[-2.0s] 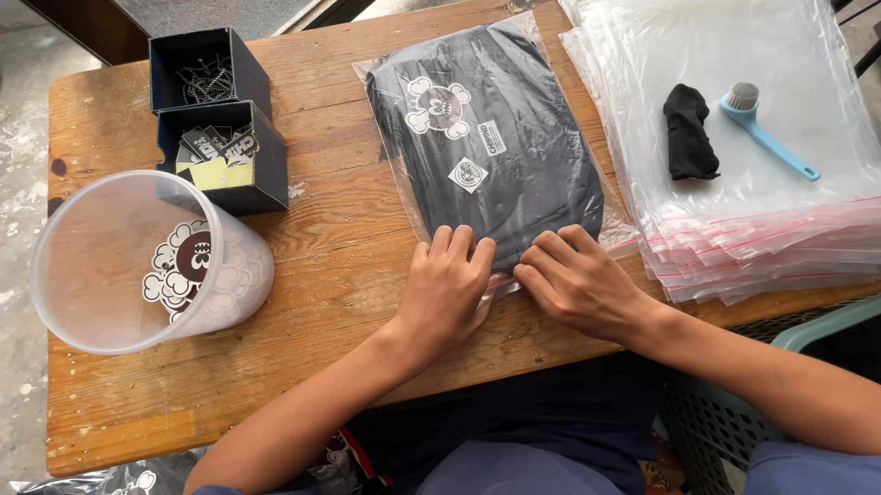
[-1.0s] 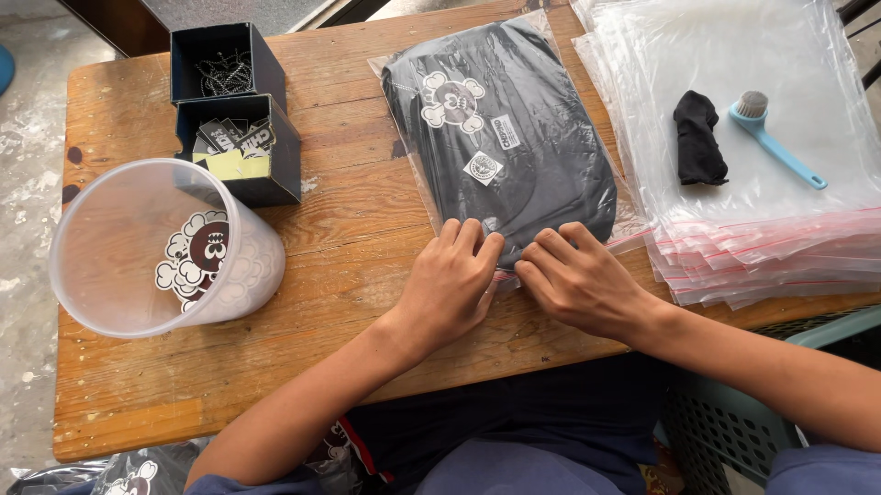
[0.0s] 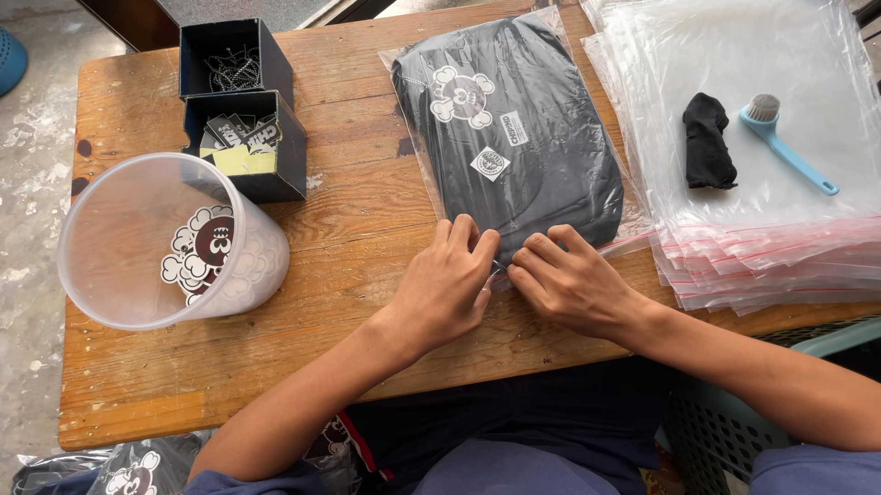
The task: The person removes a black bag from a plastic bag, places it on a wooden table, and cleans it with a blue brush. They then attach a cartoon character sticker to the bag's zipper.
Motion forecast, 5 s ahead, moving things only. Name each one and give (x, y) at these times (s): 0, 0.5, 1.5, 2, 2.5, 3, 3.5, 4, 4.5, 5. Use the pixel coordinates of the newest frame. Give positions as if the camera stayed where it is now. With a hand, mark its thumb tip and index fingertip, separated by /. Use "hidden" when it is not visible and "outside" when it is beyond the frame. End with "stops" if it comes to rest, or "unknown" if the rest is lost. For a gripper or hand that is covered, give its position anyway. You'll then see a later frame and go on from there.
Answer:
black bag in clear zip bag with cartoon tag: (507, 142) (506, 138) (503, 140) (504, 141) (507, 141) (488, 188) (494, 205) (602, 228) (540, 231) (523, 231)
left hand: (482, 288)/(483, 257) (480, 281)/(466, 266) (468, 289)/(461, 275) (464, 294)/(462, 278) (465, 295)/(464, 278) (358, 338)/(387, 289) (469, 291)/(477, 257) (583, 254)/(597, 201) (514, 211)/(526, 154) (523, 226)/(517, 147)
right hand: (515, 271)/(522, 274) (502, 268)/(512, 272) (492, 275)/(501, 279) (483, 274)/(494, 280) (477, 277)/(487, 282) (533, 179)/(551, 158) (568, 94)/(587, 103) (686, 133)/(661, 144) (521, 240)/(517, 170) (501, 283)/(526, 168)

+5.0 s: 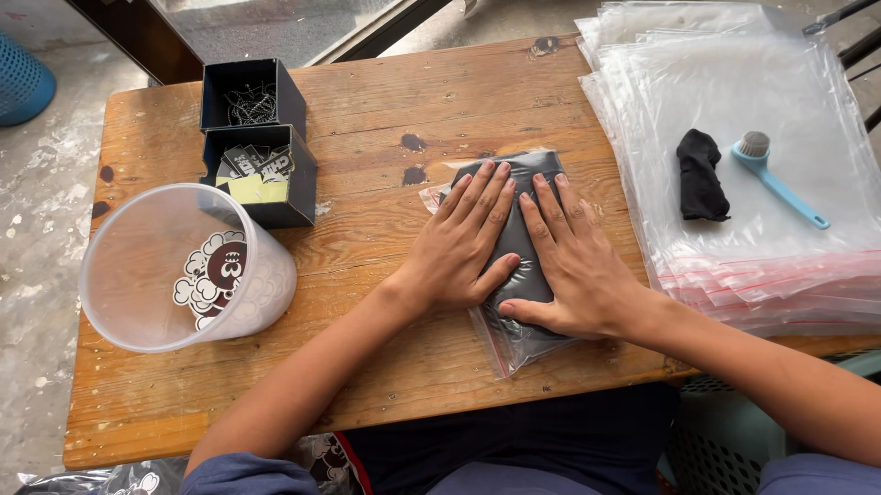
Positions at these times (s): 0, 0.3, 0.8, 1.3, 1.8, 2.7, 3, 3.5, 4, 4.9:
black bag in clear zip bag with cartoon tag: (520, 261) (516, 262) (515, 263) (514, 264) (522, 267) (532, 261) (535, 263) (539, 262) stops
left hand: (520, 257)/(515, 182) (514, 264)/(508, 189) (546, 232)/(546, 164) (525, 221)/(534, 170) (523, 225)/(531, 182) (499, 292)/(490, 264) (503, 294)/(495, 264) (503, 294)/(495, 268) stops
right hand: (499, 311)/(524, 200) (496, 315)/(516, 207) (495, 318)/(511, 217) (499, 316)/(519, 231) (512, 323)/(523, 244) (420, 192)/(440, 191) (426, 193)/(443, 198) (427, 188)/(445, 193) (434, 197)/(450, 198) (445, 207)/(459, 205)

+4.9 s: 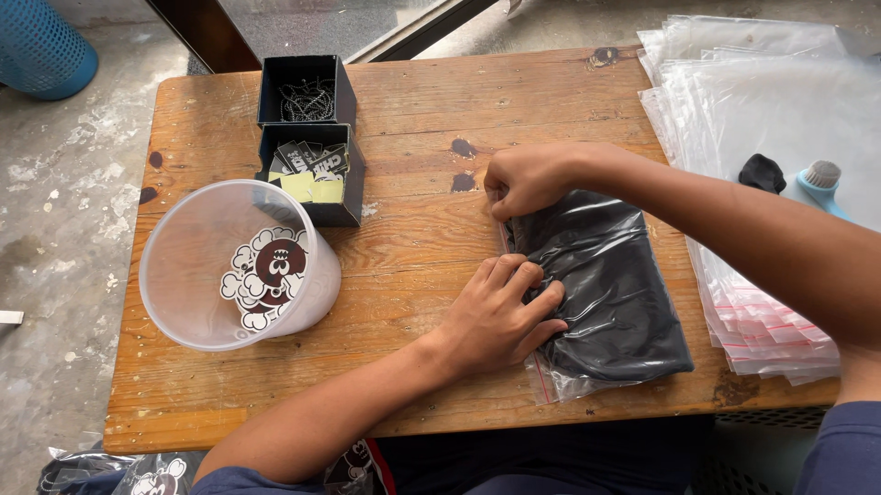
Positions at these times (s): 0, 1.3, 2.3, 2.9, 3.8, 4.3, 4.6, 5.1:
black bag in clear zip bag with cartoon tag: (599, 286) (603, 292) (601, 279) (649, 302) outside outside hidden hidden
left hand: (561, 318)/(560, 288) (565, 317)/(560, 289) (534, 280)/(501, 237) (480, 307)/(435, 270) outside outside outside outside
right hand: (498, 216)/(510, 215) (496, 213)/(507, 217) (583, 338)/(600, 295) (869, 276)/(840, 254) outside/(771, 439) outside outside outside

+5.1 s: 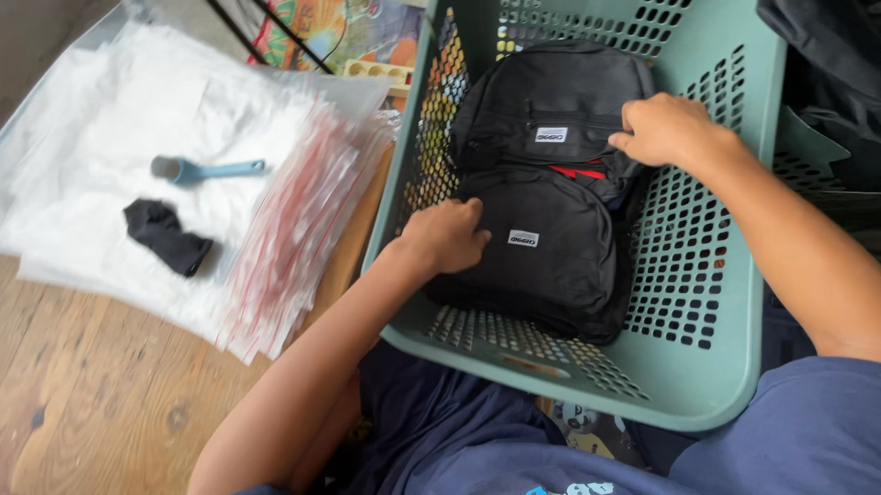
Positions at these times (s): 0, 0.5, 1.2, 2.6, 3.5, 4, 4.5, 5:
black sling bag with mesh pocket: (557, 110) (565, 101) (518, 46) outside outside outside outside outside
blue brush: hidden hidden hidden (190, 176) outside outside outside outside
left hand: (489, 234)/(470, 220) (492, 144)/(462, 115) (401, 56)/(364, 33) outside outside outside outside outside
right hand: (611, 138)/(629, 129) (621, 110)/(658, 82) (647, 6)/(648, 21) (222, 175)/(234, 144) (37, 470)/(14, 476) (17, 474)/(12, 470) outside (139, 482)/(128, 489)

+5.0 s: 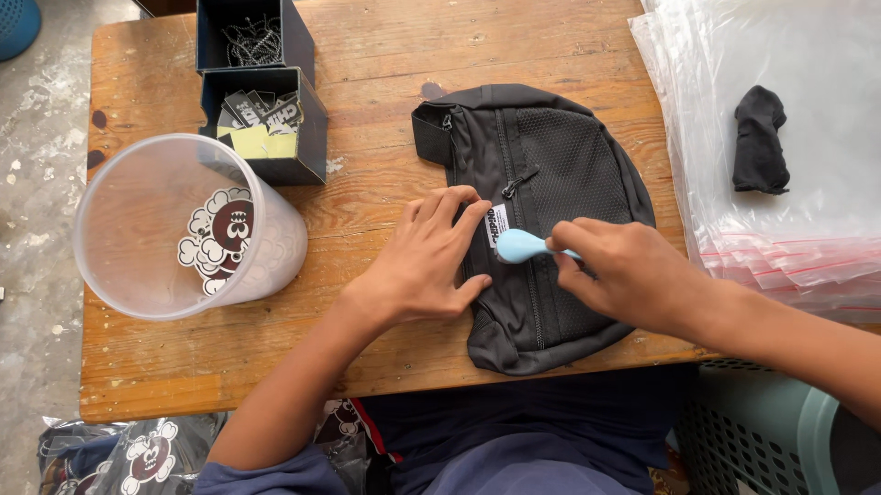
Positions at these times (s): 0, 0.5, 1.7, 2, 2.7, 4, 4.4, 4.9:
black sling bag with mesh pocket: (548, 223) (547, 231) (557, 234) (559, 234) (560, 253) (561, 245) (582, 243) (580, 240)
blue brush: (548, 247) (572, 324) (681, 242) (680, 192) (725, 191) (713, 289) (677, 133) (650, 131)
left hand: (481, 284)/(486, 209) (497, 272)/(497, 203) (537, 293)/(545, 208) (536, 295)/(558, 223) (588, 173)/(634, 148) (594, 146)/(611, 150) (616, 140)/(617, 153) (612, 133)/(616, 146)
right hand: (564, 259)/(552, 252) (586, 334)/(580, 324) (697, 257)/(694, 253) (692, 205)/(684, 198) (730, 200)/(730, 189) (724, 306)/(724, 295) (686, 142)/(683, 129) (660, 134)/(657, 129)

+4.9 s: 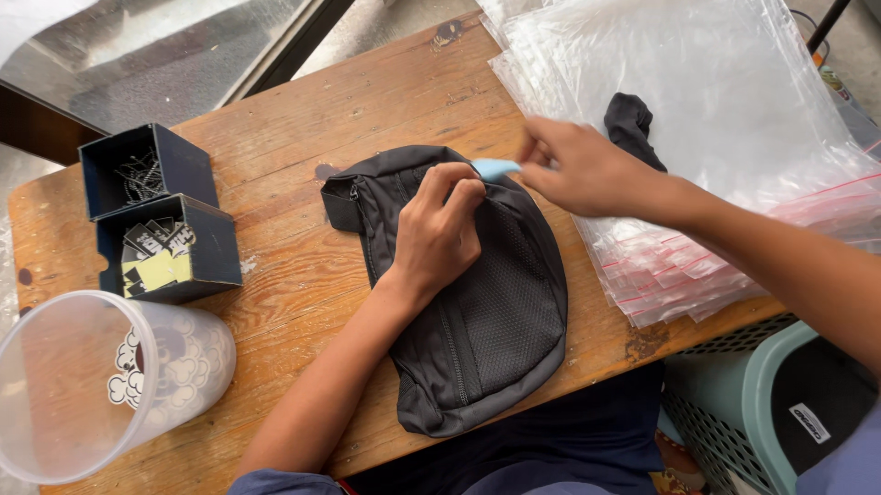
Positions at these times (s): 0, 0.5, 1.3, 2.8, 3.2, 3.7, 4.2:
black sling bag with mesh pocket: (472, 292) (468, 296) (460, 281) (456, 288) (453, 286) (463, 285) (461, 281)
blue brush: (518, 169) (666, 318) (598, 352) (412, 181) (506, 160) (413, 206) (491, 397)
left hand: (473, 187)/(478, 198) (505, 221)/(510, 192) (518, 305)/(510, 330) (399, 294)/(395, 259) (397, 294)/(392, 254) (379, 283)/(371, 247) (380, 286)/(373, 251)
right hand: (524, 171)/(526, 165) (682, 326)/(683, 325) (606, 374)/(607, 359) (420, 191)/(409, 178) (515, 176)/(510, 167) (428, 219)/(413, 205) (504, 407)/(483, 392)

